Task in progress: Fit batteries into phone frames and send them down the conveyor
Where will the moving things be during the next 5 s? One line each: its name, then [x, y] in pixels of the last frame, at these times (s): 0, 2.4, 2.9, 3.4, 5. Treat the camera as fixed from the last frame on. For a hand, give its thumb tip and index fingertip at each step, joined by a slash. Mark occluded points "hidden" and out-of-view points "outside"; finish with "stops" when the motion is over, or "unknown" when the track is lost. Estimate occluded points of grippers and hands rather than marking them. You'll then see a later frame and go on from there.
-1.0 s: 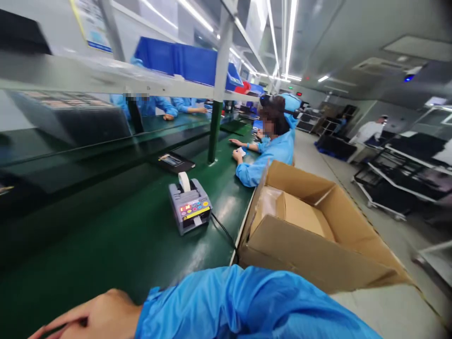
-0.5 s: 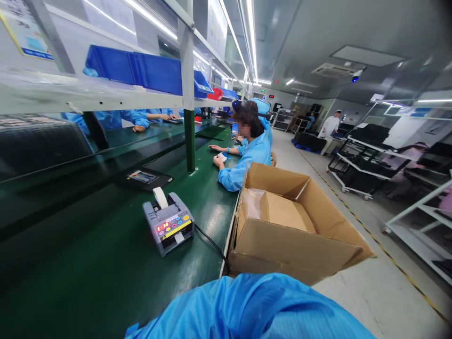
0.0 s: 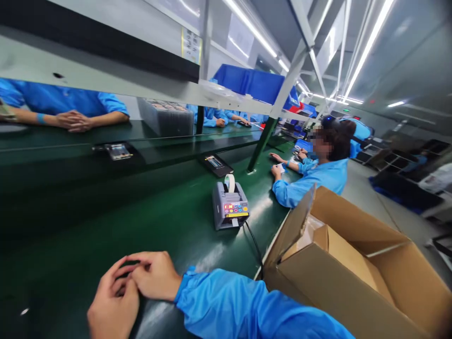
open phone frame: [215, 164] hidden hidden [185, 155] [125, 277]
left hand: [131, 277]/[125, 261] [142, 279]/[150, 267] [151, 277]/[155, 263] [139, 276]/[145, 268] unknown

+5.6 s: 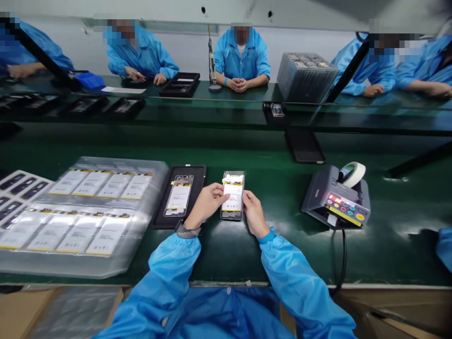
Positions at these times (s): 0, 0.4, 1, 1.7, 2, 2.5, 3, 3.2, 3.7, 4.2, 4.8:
open phone frame: [232, 196] [234, 194] [232, 203] [233, 204] [234, 204] [233, 204] [235, 205] [235, 205] [236, 206] stops
white battery with yellow edges: [232, 196] [234, 196] [232, 204] [233, 206] [233, 208] [233, 208] [234, 209] [234, 209] [234, 210] stops
left hand: [234, 197]/[226, 192] [230, 195]/[224, 185] [234, 197]/[233, 193] [235, 194]/[235, 192] [236, 196]/[236, 194] [236, 196]/[237, 194] [236, 198]/[236, 197] [236, 198]/[237, 197] [237, 198]/[237, 197] [239, 200]/[237, 201] [238, 197]/[241, 198]
right hand: [242, 192]/[239, 195] [242, 192]/[239, 194] [232, 208]/[238, 198] [234, 198]/[238, 196] [237, 196]/[240, 197] [238, 197]/[239, 198] [238, 198]/[239, 200] [239, 198]/[239, 198] [239, 199]/[241, 201] [239, 201]/[242, 204] [240, 195]/[243, 200]

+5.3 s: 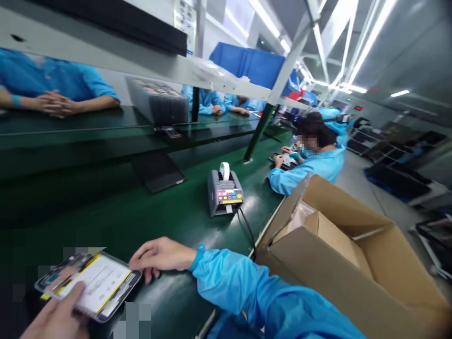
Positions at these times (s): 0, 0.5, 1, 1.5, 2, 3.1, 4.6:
open phone frame: [114, 277] [93, 268] [146, 182] [89, 284] [112, 277] [110, 277] [113, 272]
white battery with yellow edges: [119, 280] [105, 270] [147, 184] [91, 285] [112, 279] [109, 278] [115, 275]
small piece of white tape: [229, 208] [229, 208] [229, 208] [229, 208] [229, 208] [221, 227] [132, 291]
right hand: [113, 273]/[129, 269] [115, 274]/[122, 266] [151, 178]/[152, 183] [108, 291]/[115, 283] [232, 210]/[237, 215] [217, 228]/[222, 230] [130, 285]/[144, 281]

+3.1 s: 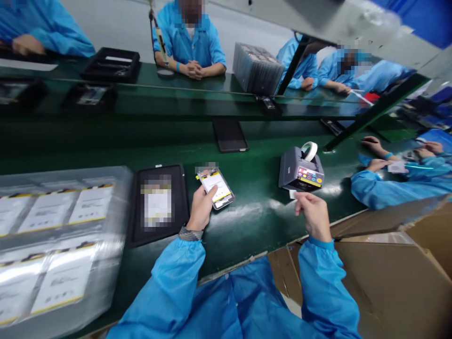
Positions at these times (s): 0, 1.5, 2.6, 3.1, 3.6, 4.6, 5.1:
open phone frame: [215, 187] [221, 185] [222, 187] [219, 186] [218, 142] [201, 132] [201, 132]
white battery with yellow edges: [216, 187] [222, 187] [222, 188] [220, 186] [218, 144] [202, 134] [202, 134]
small piece of white tape: [293, 195] [230, 200] hidden hidden hidden hidden hidden
left hand: [220, 185]/[217, 182] [229, 192]/[223, 182] [228, 192]/[224, 181] [225, 189]/[221, 181] [223, 190]/[222, 189] [232, 194]/[234, 197] [235, 193]/[236, 197]
right hand: [291, 194]/[291, 198] [232, 196]/[235, 200] [229, 193]/[233, 196] [224, 192]/[228, 196] [219, 143]/[224, 148] [224, 171]/[221, 172] [218, 163]/[222, 162]

